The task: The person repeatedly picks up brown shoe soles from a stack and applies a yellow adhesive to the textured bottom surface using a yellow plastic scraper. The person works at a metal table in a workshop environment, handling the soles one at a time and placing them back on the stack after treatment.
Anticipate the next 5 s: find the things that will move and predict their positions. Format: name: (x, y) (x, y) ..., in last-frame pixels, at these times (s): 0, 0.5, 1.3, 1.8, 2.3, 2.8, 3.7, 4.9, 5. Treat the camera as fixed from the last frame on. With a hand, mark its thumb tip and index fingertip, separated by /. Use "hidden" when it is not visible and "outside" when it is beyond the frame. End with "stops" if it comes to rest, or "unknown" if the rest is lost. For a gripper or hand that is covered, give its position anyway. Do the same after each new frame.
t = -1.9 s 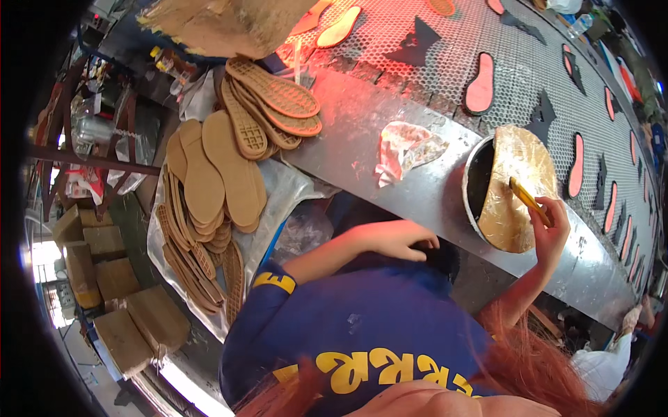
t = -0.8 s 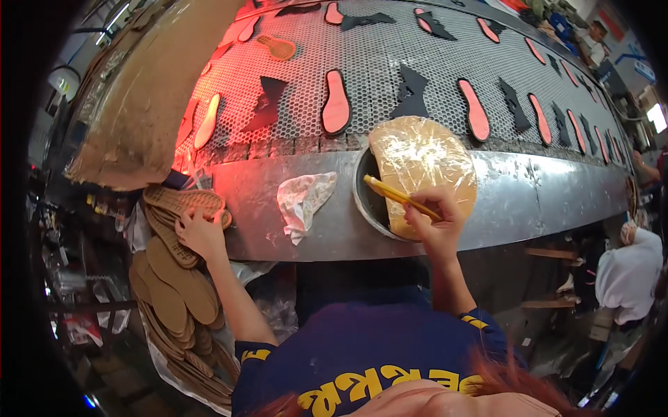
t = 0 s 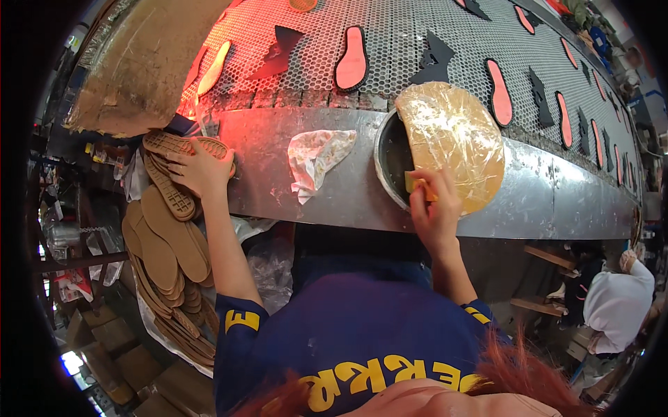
yellow plastic glue brush: (420, 185) (429, 184) (438, 176) (418, 178) (449, 160) (422, 152) (386, 201) (382, 244) (381, 244)
brown rubber shoe sole: (186, 147) (160, 156) (258, 198) (351, 166) (319, 164) (366, 179) (344, 176) (349, 184) (354, 188)
left hand: (226, 151)/(190, 138) (172, 169)/(163, 163) (231, 200)/(192, 182) (345, 191)/(344, 181) (293, 180)/(346, 177) (316, 211)/(385, 206) (284, 190)/(365, 186) (302, 161)/(378, 170) (308, 163)/(381, 174)
right hand: (422, 184)/(417, 174) (433, 188)/(439, 179) (442, 176)/(446, 170) (425, 175)/(424, 169) (477, 175)/(470, 159) (422, 189)/(434, 158) (389, 227)/(397, 199) (405, 254)/(395, 243) (407, 246)/(397, 243)

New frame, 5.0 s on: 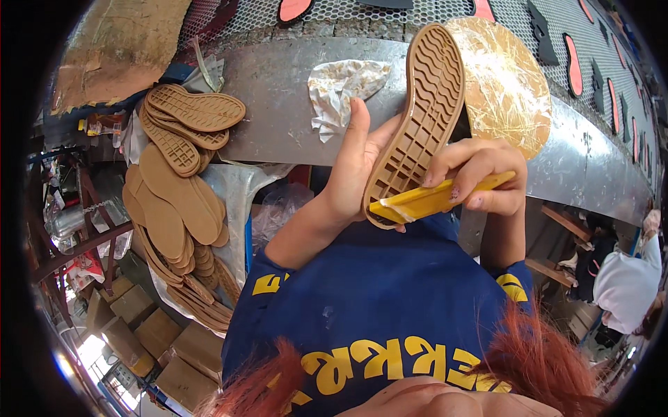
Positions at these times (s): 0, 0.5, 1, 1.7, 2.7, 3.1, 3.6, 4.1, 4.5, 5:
yellow plastic glue brush: (438, 198) (469, 176) (481, 90) (423, 98) (451, 103) (446, 112) (430, 109) (385, 172) (369, 199) (379, 217)
brown rubber shoe sole: (420, 125) (429, 136) (337, 86) (305, 79) (265, 144) (308, 159) (327, 172) (342, 166) (371, 155) (398, 143)
left hand: (345, 93)/(429, 112) (352, 99)/(443, 136) (308, 113)/(359, 108) (273, 114)/(331, 100) (325, 133)/(283, 86) (363, 123)/(317, 79) (397, 143)/(361, 95) (419, 121)/(368, 87) (429, 119)/(410, 71) (446, 137)/(450, 112)
right hand: (469, 203)/(458, 199) (513, 169)/(510, 173) (492, 106)/(500, 93) (427, 107)/(423, 90) (469, 109)/(469, 98) (457, 184)/(476, 151) (427, 172)/(452, 136) (376, 240)/(396, 204) (378, 293)/(388, 247) (396, 314)/(407, 280)

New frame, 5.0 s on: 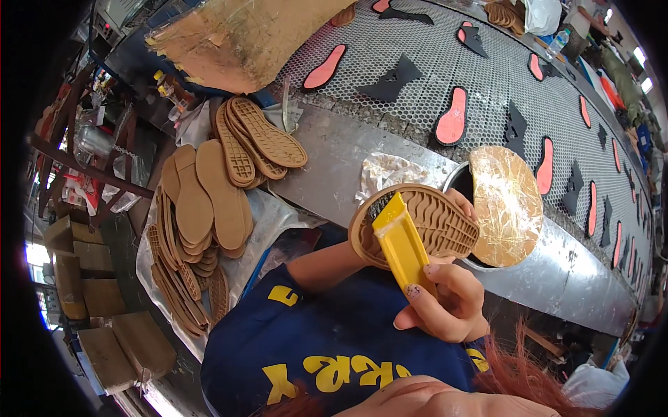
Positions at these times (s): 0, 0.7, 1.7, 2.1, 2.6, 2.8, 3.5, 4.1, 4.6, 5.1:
yellow plastic glue brush: (403, 248) (440, 257) (437, 227) (451, 198) (407, 244) (452, 207) (389, 277) (452, 248) (452, 244) (442, 246)
brown rubber shoe sole: (415, 224) (428, 220) (434, 195) (428, 199) (420, 193) (425, 203) (423, 194) (431, 201) (430, 197) (447, 183)
left hand: (451, 227)/(458, 211) (447, 251)/(463, 238) (383, 169)/(432, 194) (390, 176)/(430, 198) (394, 174)/(435, 186) (397, 183)/(438, 203) (410, 177)/(453, 183) (406, 190)/(445, 206) (408, 196)/(447, 202) (403, 198)/(437, 194)
right hand: (392, 326)/(410, 292) (448, 306)/(460, 288) (448, 230)/(447, 218) (456, 211)/(458, 199) (426, 241)/(424, 232) (470, 209)/(473, 198) (383, 294)/(383, 289) (426, 242)/(436, 233) (430, 232)/(439, 226) (425, 225)/(434, 214)

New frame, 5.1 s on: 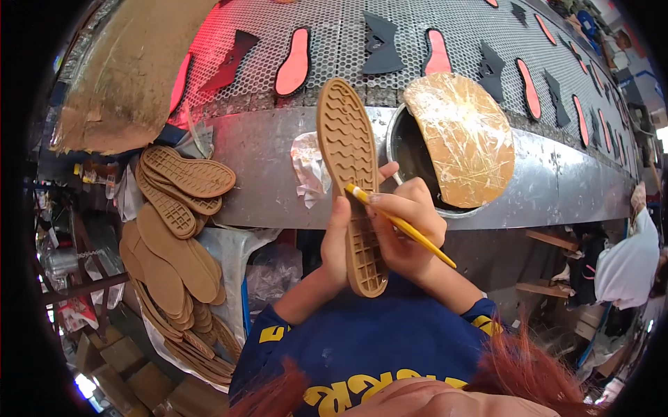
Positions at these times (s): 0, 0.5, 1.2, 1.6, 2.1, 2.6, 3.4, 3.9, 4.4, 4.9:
yellow plastic glue brush: (400, 224) (425, 173) (385, 263) (393, 246) (482, 188) (475, 209) (456, 172) (433, 172) (435, 173) (446, 169)
brown rubber shoe sole: (354, 185) (376, 227) (353, 205) (354, 202) (345, 220) outside outside stops
brown rubber shoe sole: (190, 172) (190, 172) (190, 172) (190, 172) (190, 172) (190, 172) (190, 172) (206, 187) (258, 161) (313, 175)
left hand: (332, 190)/(374, 161) (351, 224)/(378, 196) (334, 178)/(380, 169) (341, 165)/(390, 154) (316, 185)/(373, 175) outside (205, 188)/(186, 167) (187, 214)/(173, 199) (227, 214)/(240, 176) (272, 208)/(321, 168)
right hand: (373, 206)/(375, 194) (401, 161)/(403, 153) (359, 252)/(358, 242) (365, 246)/(359, 235) (456, 168)/(468, 161) (459, 197)/(466, 188) (449, 169)/(456, 160) (428, 168)/(436, 158) (427, 168)/(443, 142) (441, 165)/(454, 143)

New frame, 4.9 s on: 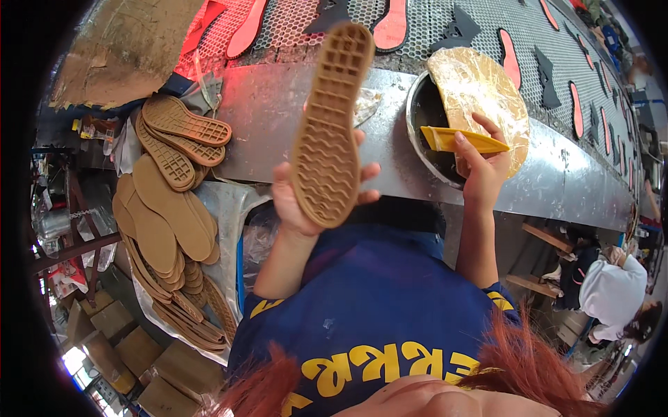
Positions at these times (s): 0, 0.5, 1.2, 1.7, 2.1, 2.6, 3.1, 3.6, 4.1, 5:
yellow plastic glue brush: (463, 141) (490, 134) (442, 138) (437, 140) (444, 141) (487, 127) (465, 130) (457, 139) (428, 159) (417, 192)
brown rubber shoe sole: (331, 125) (316, 146) (264, 118) (235, 114) (267, 83) (392, 150) (408, 162) (405, 162) (396, 150) (386, 116)
left hand: (282, 157)/(339, 120) (276, 194)/(311, 116) (265, 122)/(264, 119) (240, 129)/(239, 119) (287, 118)/(301, 112) (340, 159)/(380, 134) (352, 180)/(402, 150) (355, 198)/(399, 153) (327, 159)/(388, 136) (336, 99)/(390, 89)
right hand: (460, 135)/(474, 117) (485, 126)/(490, 121) (439, 133)/(439, 126) (431, 138)/(433, 132) (441, 133)/(440, 129) (493, 132)/(499, 119) (439, 139)/(466, 122) (443, 144)/(458, 130) (415, 166)/(425, 151) (400, 202)/(409, 185)

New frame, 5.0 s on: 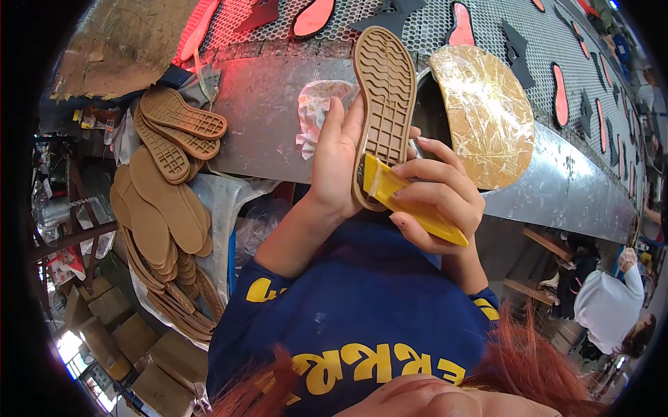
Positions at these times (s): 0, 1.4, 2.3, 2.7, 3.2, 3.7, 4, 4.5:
yellow plastic glue brush: (412, 200) (449, 192) (444, 145) (463, 145) (439, 148) (395, 173) (352, 206) (348, 233)
brown rubber shoe sole: (383, 117) (415, 141) (298, 161) (304, 170) (323, 183) (338, 181) (341, 175) (355, 178)
left hand: (331, 97)/(390, 87) (376, 114)/(432, 128) (342, 168)/(294, 107) (351, 169)/(300, 116) (372, 189)/(345, 126) (323, 149)/(323, 97) (393, 162)/(345, 102) (385, 178)/(385, 109)
right hand: (393, 210)/(404, 192) (448, 210)/(440, 219) (446, 145)/(448, 141) (474, 144)/(473, 139) (438, 176)/(452, 158) (373, 219)/(407, 184) (340, 267)/(371, 222) (340, 306)/(372, 254)

